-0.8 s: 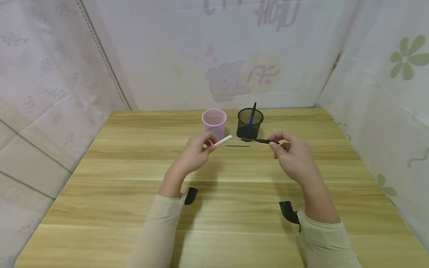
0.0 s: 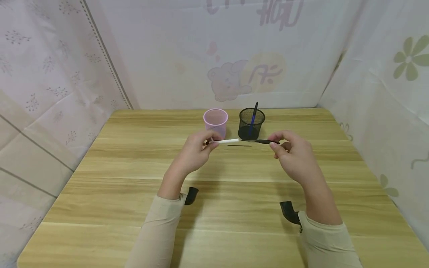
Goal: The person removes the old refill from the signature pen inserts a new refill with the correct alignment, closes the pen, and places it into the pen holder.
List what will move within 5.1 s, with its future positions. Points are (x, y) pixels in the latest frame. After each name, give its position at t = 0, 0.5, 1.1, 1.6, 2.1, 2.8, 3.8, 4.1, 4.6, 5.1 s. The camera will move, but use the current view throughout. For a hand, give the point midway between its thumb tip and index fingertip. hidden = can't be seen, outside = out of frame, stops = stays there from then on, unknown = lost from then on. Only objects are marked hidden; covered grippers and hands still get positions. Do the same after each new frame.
black pen grip section with refill: (265, 141) (256, 144) (257, 142) (254, 143) (258, 145) (252, 141) stops
right hand: (277, 142) (272, 143) (272, 141) (270, 140) (270, 135) (266, 143) (267, 145) (262, 141) stops

